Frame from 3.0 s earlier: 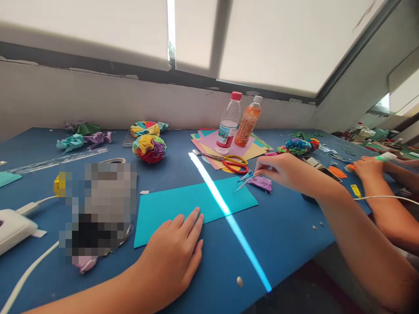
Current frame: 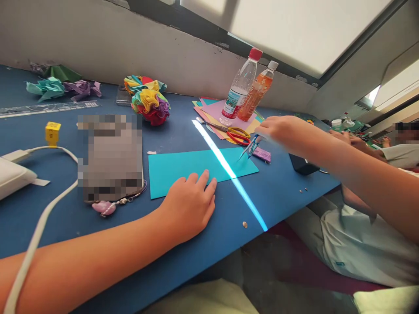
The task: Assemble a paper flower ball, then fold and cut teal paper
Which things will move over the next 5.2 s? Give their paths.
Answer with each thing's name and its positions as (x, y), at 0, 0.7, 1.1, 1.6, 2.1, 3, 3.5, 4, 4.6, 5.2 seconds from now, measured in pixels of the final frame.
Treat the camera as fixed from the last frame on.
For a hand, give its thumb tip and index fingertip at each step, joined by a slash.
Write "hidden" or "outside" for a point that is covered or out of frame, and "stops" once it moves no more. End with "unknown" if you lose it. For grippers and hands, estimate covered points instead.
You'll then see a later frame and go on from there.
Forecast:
teal paper strip: (200, 168) (201, 168) (201, 167) (201, 169) (205, 159) (193, 163) (194, 162) stops
blue drawing compass: (251, 147) (240, 146) (242, 143) (256, 139) (239, 136) (212, 132) stops
red and yellow handled scissors: (232, 133) (232, 133) (232, 133) (232, 133) (231, 135) (227, 141) (235, 147) (240, 151) (237, 146) (240, 131)
left hand: (212, 196)/(216, 181) (213, 196)/(215, 181) (213, 197)/(215, 182) (212, 196)/(214, 180) (212, 199)/(215, 183) (217, 201)/(225, 179) (216, 201)/(232, 178) (214, 200)/(228, 178) stops
right hand: (265, 134)/(263, 143) (251, 136)/(248, 136) (261, 129)/(260, 136) (284, 133)/(278, 139) (222, 130)/(225, 129) (233, 140)/(228, 135) (242, 154)/(234, 137) (235, 146)/(244, 146) (237, 146)/(229, 130) (240, 128)/(249, 111)

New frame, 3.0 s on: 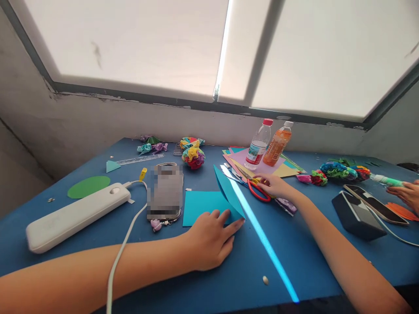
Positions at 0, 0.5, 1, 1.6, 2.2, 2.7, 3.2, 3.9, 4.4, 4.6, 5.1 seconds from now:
teal paper strip: (218, 201) (219, 199) (219, 198) (220, 198) (219, 198) (222, 199) (222, 198) (223, 201) (225, 201) (235, 201) (239, 186)
red and yellow handled scissors: (252, 184) (261, 190) (265, 194) (263, 189) (263, 177) (258, 177) (268, 177) (258, 178) (275, 177) (275, 168) (294, 161)
left hand: (236, 240)/(246, 220) (235, 240)/(252, 220) (233, 238)/(249, 219) (234, 236)/(247, 219) (233, 237)/(248, 220) (233, 233)/(238, 214) (232, 234)/(239, 217) (231, 232)/(241, 214) (229, 233)/(243, 223) (230, 234)/(240, 226) (227, 215)/(227, 193)
right hand: (259, 184)/(253, 178) (267, 198)/(260, 181) (260, 189)/(270, 190) (262, 190)/(254, 175) (262, 174)/(270, 160) (261, 175)/(264, 174) (256, 170)/(257, 173) (262, 183)/(253, 172) (274, 157)/(264, 173) (263, 170)/(263, 174) (272, 174)/(267, 165)

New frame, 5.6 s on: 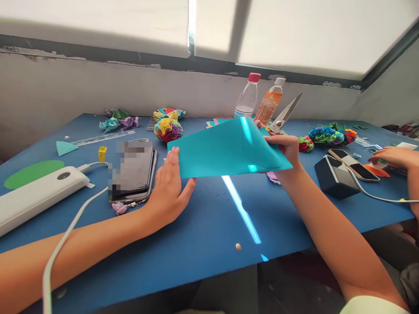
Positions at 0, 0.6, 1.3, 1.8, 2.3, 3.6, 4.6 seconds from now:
teal paper strip: (226, 152) (219, 136) (211, 148) (211, 168) (220, 176) (225, 183) (227, 187)
red and yellow handled scissors: (278, 124) (258, 138) (257, 138) (264, 136) (265, 135) (249, 137) (260, 138)
left hand: (192, 177)/(178, 148) (176, 154)/(177, 154) (190, 163)/(180, 154) (191, 171)/(181, 156) (196, 176)/(195, 171) stops
right hand: (264, 135)/(260, 127) (244, 152)/(245, 144) (243, 151)/(242, 141) (251, 145)/(240, 131) (267, 120)/(238, 130) (251, 147)/(240, 132) (253, 131)/(258, 136)

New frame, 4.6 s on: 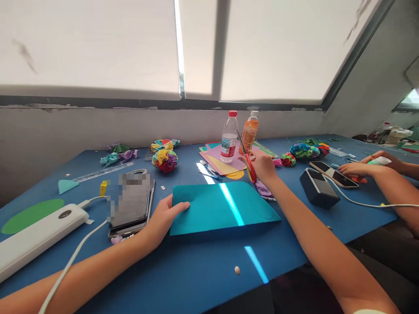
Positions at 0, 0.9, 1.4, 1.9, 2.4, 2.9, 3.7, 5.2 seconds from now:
red and yellow handled scissors: (247, 159) (232, 172) (250, 151) (255, 149) (259, 148) (255, 152) (248, 164) (248, 161)
right hand: (239, 154)/(246, 157) (230, 173)/(232, 172) (250, 143)/(246, 156) (242, 149)/(250, 151) (251, 146)/(260, 148) (250, 150)/(256, 153) (244, 162)/(251, 164) (240, 161)/(252, 159)

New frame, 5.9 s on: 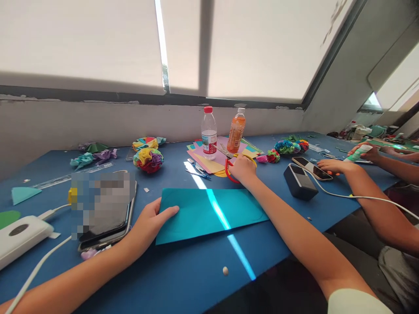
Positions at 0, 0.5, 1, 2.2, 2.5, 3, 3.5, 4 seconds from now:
teal paper strip: (209, 213) (209, 214) (208, 213) (201, 213) (201, 213) (201, 213) (198, 218) (198, 218)
red and yellow handled scissors: (234, 162) (231, 162) (232, 163) (234, 179) stops
clear water bottle with red cap: (209, 133) (209, 133) (209, 133) (195, 131) (195, 132) (197, 133) (119, 144) (98, 209)
left hand: (183, 204)/(182, 199) (183, 206)/(182, 203) (182, 207)/(182, 205) (181, 206)/(183, 205) (181, 206)/(183, 203) (181, 206)/(183, 203) (158, 194)/(159, 182) (154, 210)/(167, 196)
right hand: (228, 163)/(238, 159) (225, 163)/(237, 158) (224, 162)/(236, 159) (205, 141)/(206, 137) (205, 142)/(204, 136) (201, 143)/(205, 137) (184, 154)/(183, 147) (164, 216)/(158, 195)

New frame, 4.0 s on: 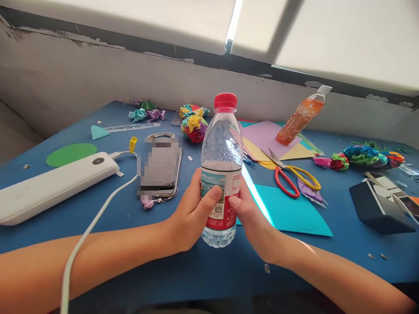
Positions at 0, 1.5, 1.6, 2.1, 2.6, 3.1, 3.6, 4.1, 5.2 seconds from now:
teal paper strip: (275, 209) (259, 205) (258, 206) (260, 206) (264, 203) (283, 222) (270, 219) (262, 232) (165, 69)
red and yellow handled scissors: (288, 173) (288, 173) (288, 173) (288, 173) (284, 172) (298, 167) (277, 133) (269, 159) (243, 170)
clear water bottle with red cap: (221, 173) (275, 111) stops
left hand: (219, 183)/(225, 171) (231, 221)/(230, 198) (234, 225)/(229, 200) (233, 221)/(228, 201) (219, 209)/(230, 205) (221, 214)/(234, 221) (206, 184)/(223, 181) (216, 191)/(210, 169) (173, 113)/(177, 116)
right hand: (226, 193)/(216, 167) (261, 126)/(277, 118) (261, 126)/(276, 119) (272, 156)/(279, 156) (284, 176)/(295, 181) (294, 173)/(299, 175) (260, 124)/(254, 155) (247, 156)/(237, 169) (245, 159)/(223, 177)

